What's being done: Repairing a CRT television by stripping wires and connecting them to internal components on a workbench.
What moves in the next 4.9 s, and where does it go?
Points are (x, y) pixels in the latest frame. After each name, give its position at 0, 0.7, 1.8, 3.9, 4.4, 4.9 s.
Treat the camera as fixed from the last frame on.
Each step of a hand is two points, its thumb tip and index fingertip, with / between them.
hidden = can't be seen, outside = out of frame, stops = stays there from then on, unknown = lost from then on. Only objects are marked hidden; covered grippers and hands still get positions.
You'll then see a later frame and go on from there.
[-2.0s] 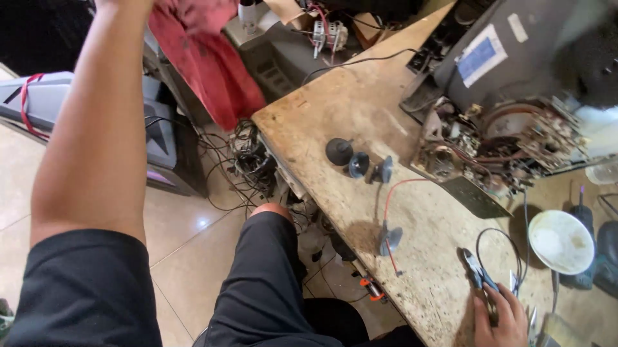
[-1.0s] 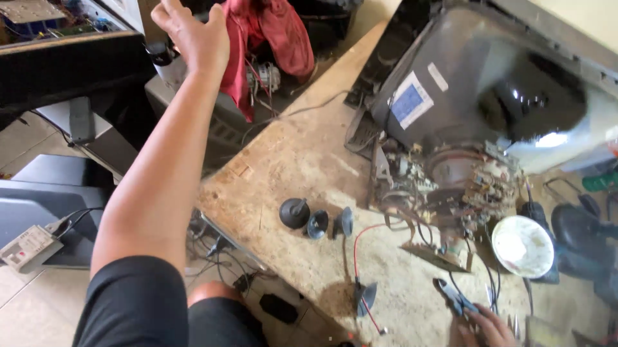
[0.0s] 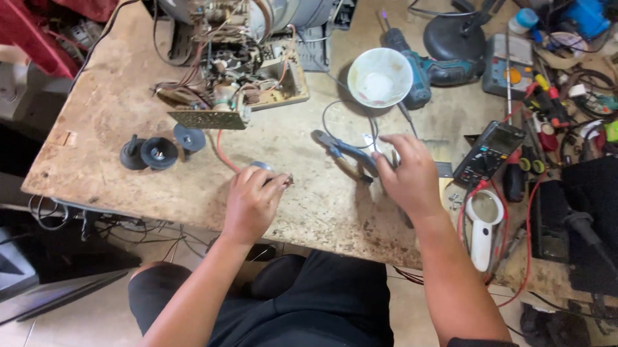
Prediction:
white bowl: (380, 78) (371, 82) outside (377, 3) stops
rubber anode cap with red wire: (259, 172) (263, 172) (247, 190) hidden hidden (252, 192)
left hand: (285, 185)/(286, 178) (284, 187)/(281, 176) (272, 199)/(267, 196) unknown
right hand: (376, 155)/(380, 138) (380, 118)/(373, 45) outside outside outside outside

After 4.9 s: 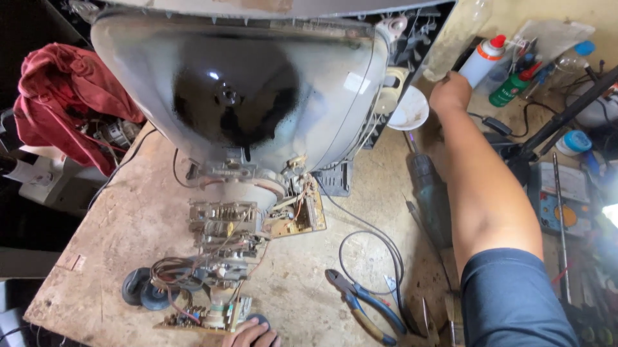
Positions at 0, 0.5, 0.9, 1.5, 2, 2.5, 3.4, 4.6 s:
rubber anode cap with red wire: (257, 322) (265, 325) outside (247, 338) (242, 346) outside outside outside
left hand: (281, 339)/(278, 334) outside/(279, 345) outside (271, 345)/(268, 345) outside outside outside outside
right hand: (447, 82)/(439, 82) (424, 136)/(423, 131) outside outside outside outside outside outside

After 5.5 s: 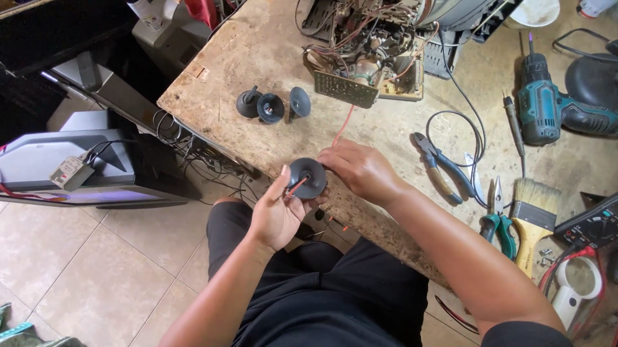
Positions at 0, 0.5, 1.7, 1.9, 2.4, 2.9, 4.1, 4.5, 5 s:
rubber anode cap with red wire: (306, 178) (311, 194) (298, 193) (308, 172) (317, 173) (303, 165) (291, 166) stops
left hand: (286, 171)/(312, 163) (292, 190)/(313, 183) (282, 185)/(307, 188) (289, 167)/(314, 173) (302, 177)/(319, 174) (289, 171)/(307, 171) (281, 163)/(297, 171) (280, 158)/(296, 169) (288, 159)/(297, 170)
right hand: (325, 167)/(320, 163) (326, 164)/(312, 168) (320, 190)/(314, 188) (329, 178)/(322, 173) (330, 173)/(321, 174) (322, 163)/(317, 162) (300, 173)/(294, 171) (309, 166)/(297, 170) (303, 170)/(293, 166)

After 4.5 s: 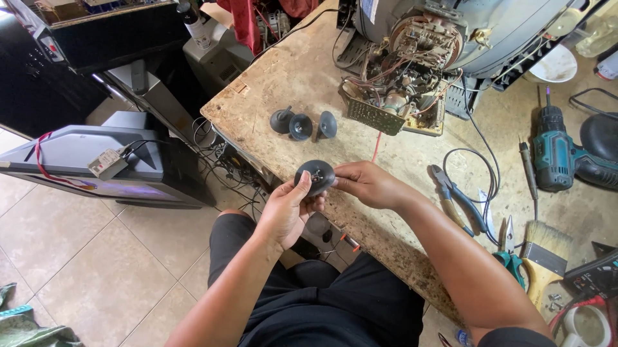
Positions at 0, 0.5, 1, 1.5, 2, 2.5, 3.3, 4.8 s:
rubber anode cap with red wire: (315, 178) (316, 180) (314, 182) (313, 184) (312, 192) (316, 194) (326, 184) (363, 222)
left hand: (307, 171)/(320, 183) (314, 173)/(320, 184) (306, 173)/(319, 185) (309, 181)/(320, 190) (310, 186)/(318, 186) (315, 187)/(321, 178) (334, 185)/(321, 174) (347, 203)/(357, 205)
right hand: (332, 182)/(321, 184) (326, 184)/(318, 180) (334, 180)/(321, 181) (326, 186)/(323, 185) (332, 190)/(323, 199) (329, 193)/(318, 189) (335, 180)/(327, 179) (378, 213)/(380, 201)

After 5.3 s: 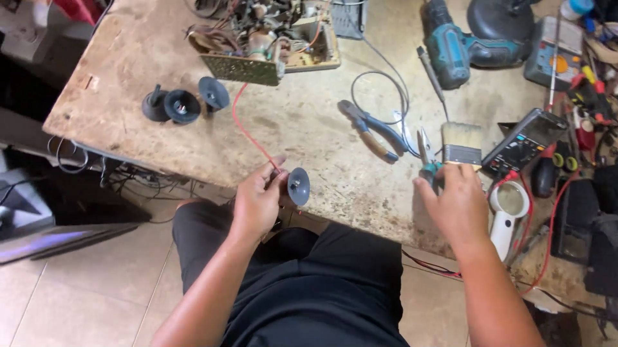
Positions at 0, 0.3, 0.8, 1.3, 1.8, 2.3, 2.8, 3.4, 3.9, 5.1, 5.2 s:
teal needle-nose pliers: (430, 169) (406, 178) (341, 197) (340, 197) (313, 202) (305, 203) (305, 205) (299, 207) (311, 207) (307, 201) (310, 202)
rubber anode cap with red wire: (297, 187) (290, 186) (295, 189) (296, 188) (267, 193) (266, 198) (265, 199) (269, 197) (261, 199) (265, 194) (267, 195)
left hand: (287, 174)/(285, 159) (281, 171)/(281, 154) (290, 173)/(286, 175) (295, 171)/(291, 173) (249, 176)/(258, 189) (255, 180)/(260, 196) (256, 179)/(260, 196) (255, 182)/(259, 205) (248, 176)/(259, 191) (258, 173)/(268, 184) (258, 173)/(269, 187)
right hand: (417, 184)/(440, 181) (410, 195)/(423, 185) (340, 214)/(357, 206) (341, 212)/(356, 205) (315, 217)/(332, 211) (309, 217)/(327, 209) (311, 219)/(329, 210) (304, 219)/(319, 219) (314, 222)/(335, 215) (313, 215)/(323, 203) (312, 217)/(329, 208)

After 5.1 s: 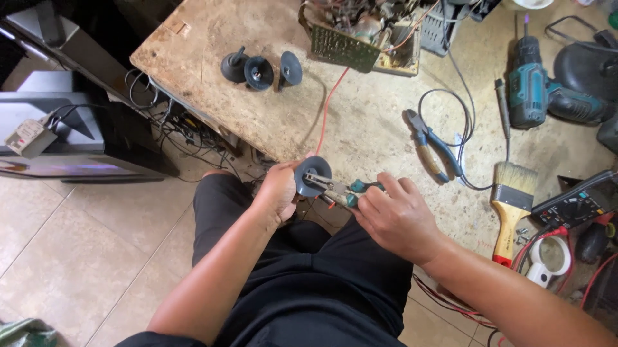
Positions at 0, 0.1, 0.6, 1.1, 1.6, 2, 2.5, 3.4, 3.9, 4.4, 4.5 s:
blue-handled cutting pliers: (430, 144) (430, 144) (430, 144) (430, 144) (430, 144) (430, 144) (430, 144) (430, 144) (461, 123) (477, 128) (477, 128)
teal needle-nose pliers: (351, 194) (357, 195) (424, 195) (428, 190) (428, 190) (428, 190) (428, 190) (428, 190) (459, 160) (474, 171) (474, 171)
rubber anode cap with red wire: (312, 176) (314, 177) (329, 179) (348, 181) (357, 164) (356, 161) (357, 163) (343, 149) (355, 156) (393, 146) (391, 148)
left hand: (311, 155)/(317, 167) (312, 154)/(318, 170) (322, 160)/(329, 164) (344, 162)/(350, 168) (350, 152)/(332, 160) (349, 149)/(331, 159) (351, 151)/(334, 160) (343, 141)/(327, 139) (342, 139)/(345, 140) (372, 137)/(380, 138) (370, 140)/(377, 140)
right hand: (354, 209)/(366, 200) (355, 210)/(373, 206) (411, 205)/(427, 215) (365, 213)/(383, 188) outside outside outside (398, 179)/(424, 137) (446, 154)/(455, 134) (396, 153)/(396, 148) (396, 154)/(395, 151)

